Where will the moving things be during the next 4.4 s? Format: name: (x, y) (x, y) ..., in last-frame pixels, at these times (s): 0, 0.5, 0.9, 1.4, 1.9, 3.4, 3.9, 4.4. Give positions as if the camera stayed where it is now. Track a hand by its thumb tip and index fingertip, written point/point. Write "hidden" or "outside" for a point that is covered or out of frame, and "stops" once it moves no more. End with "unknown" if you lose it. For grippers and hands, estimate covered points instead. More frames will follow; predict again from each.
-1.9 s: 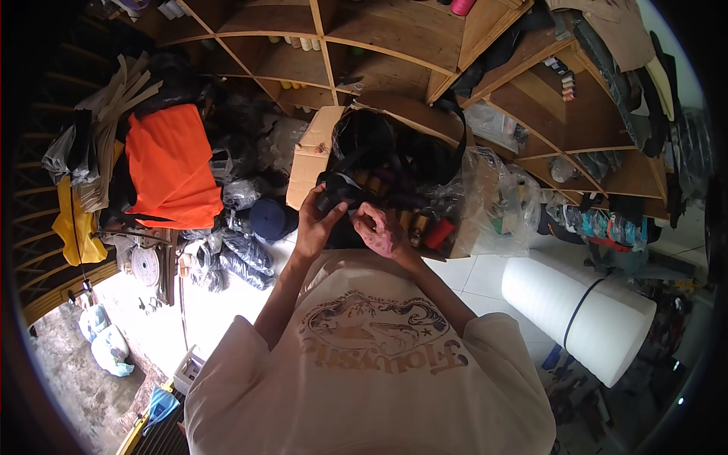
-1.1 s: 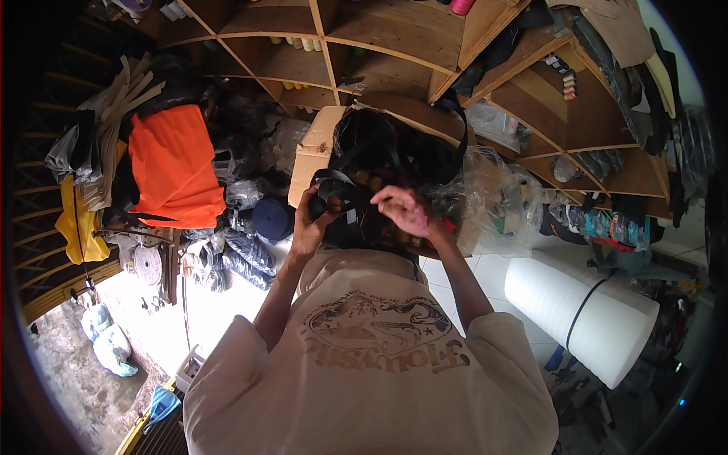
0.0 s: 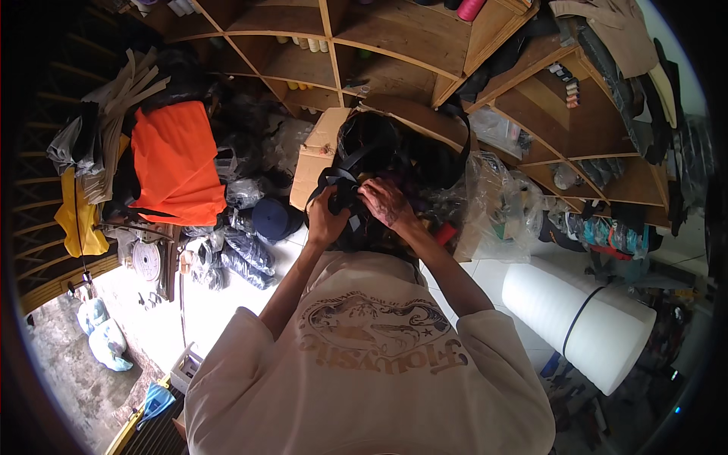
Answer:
left hand: (344, 208)/(337, 189) (347, 195)/(340, 190) (349, 190)/(341, 183) (350, 191)/(344, 182) (348, 196)/(344, 185) (349, 203)/(362, 189) (373, 211)/(367, 204) (375, 232)/(370, 228)
right hand: (363, 198)/(359, 191) (363, 205)/(358, 197) (390, 180)/(389, 178) (369, 196)/(363, 193) (380, 179)/(378, 181) (382, 182)/(382, 187) (377, 184)/(382, 187) (375, 178)/(379, 183)

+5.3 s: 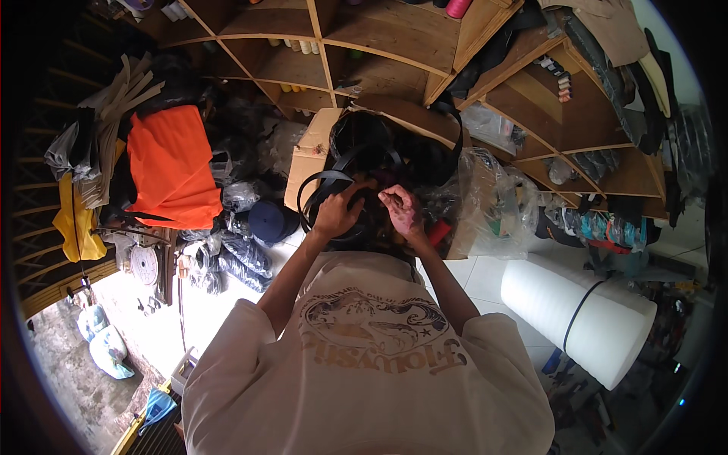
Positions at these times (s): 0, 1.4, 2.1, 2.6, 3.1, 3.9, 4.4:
strand of red thread: hidden (399, 184) (497, 106) (384, 118) (436, 160) hidden hidden
left hand: (363, 201)/(365, 181) (354, 195)/(360, 186) (354, 195)/(360, 188) (354, 197)/(358, 176) (354, 201)/(356, 186) (357, 193)/(349, 182) (361, 199)/(358, 189)
right hand: (380, 194)/(384, 198) (433, 159)/(435, 171) unknown

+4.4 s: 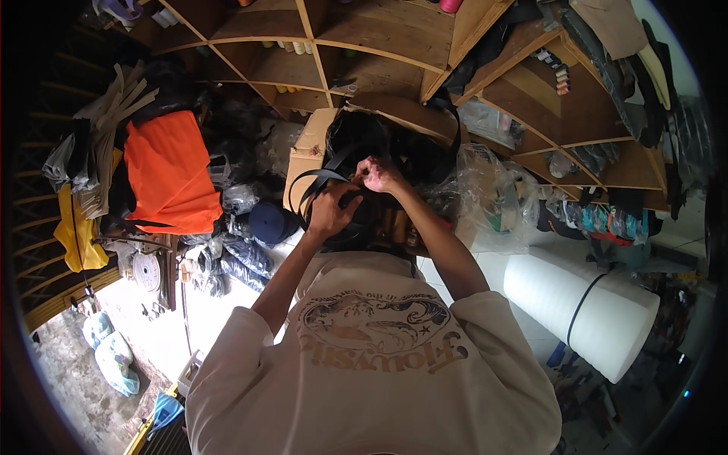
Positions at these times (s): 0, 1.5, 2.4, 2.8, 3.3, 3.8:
strand of red thread: hidden (380, 152) hidden hidden (417, 96) hidden
left hand: (358, 200)/(355, 190) (368, 221)/(369, 215) (368, 221)/(370, 218) (373, 234)/(374, 230) stops
right hand: (354, 176)/(360, 173) (390, 80)/(377, 68) unknown

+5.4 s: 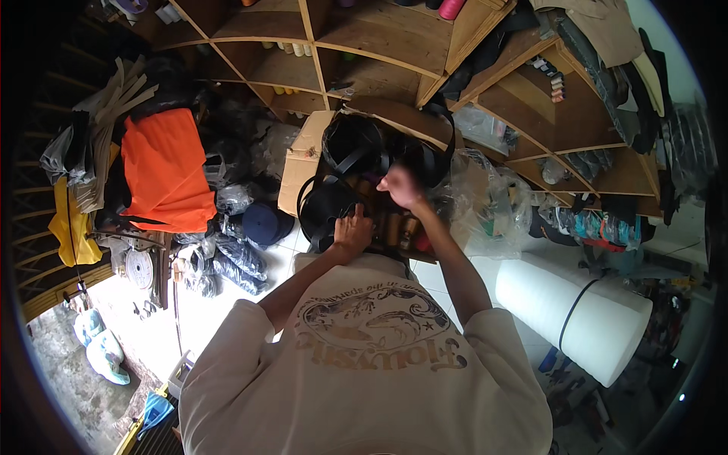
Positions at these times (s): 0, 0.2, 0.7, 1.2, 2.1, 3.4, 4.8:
strand of red thread: hidden (400, 159) hidden hidden hidden (391, 192) hidden
left hand: (371, 230)/(365, 229) (371, 231)/(363, 229) (369, 227)/(362, 223) (348, 206)/(337, 213) (340, 189)/(333, 187) (352, 200)/(337, 189) (306, 190)/(298, 181)
right hand: (380, 182)/(381, 181) (414, 132)/(414, 136) (465, 158)/(468, 151) (425, 273)/(402, 251) (352, 203)/(352, 196) (437, 169)/(439, 180) (357, 239)/(351, 229)

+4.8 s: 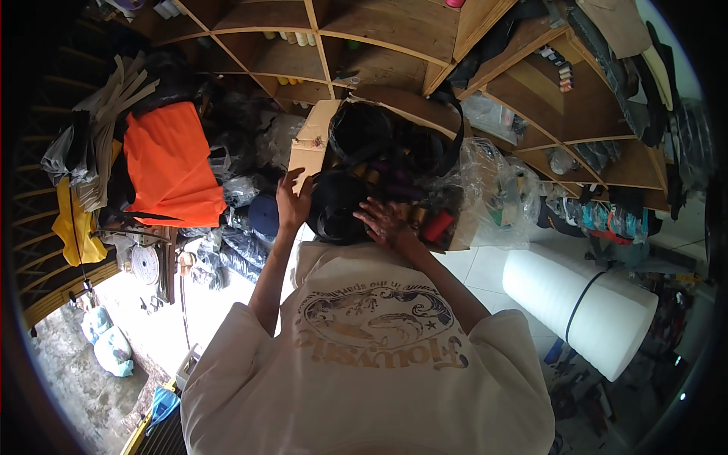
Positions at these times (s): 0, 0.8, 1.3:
left hand: (315, 179)/(306, 171) (353, 235)/(340, 196) (326, 223)/(327, 215)
right hand: (366, 229)/(360, 219) (358, 224)/(358, 206) (389, 203)/(384, 201)

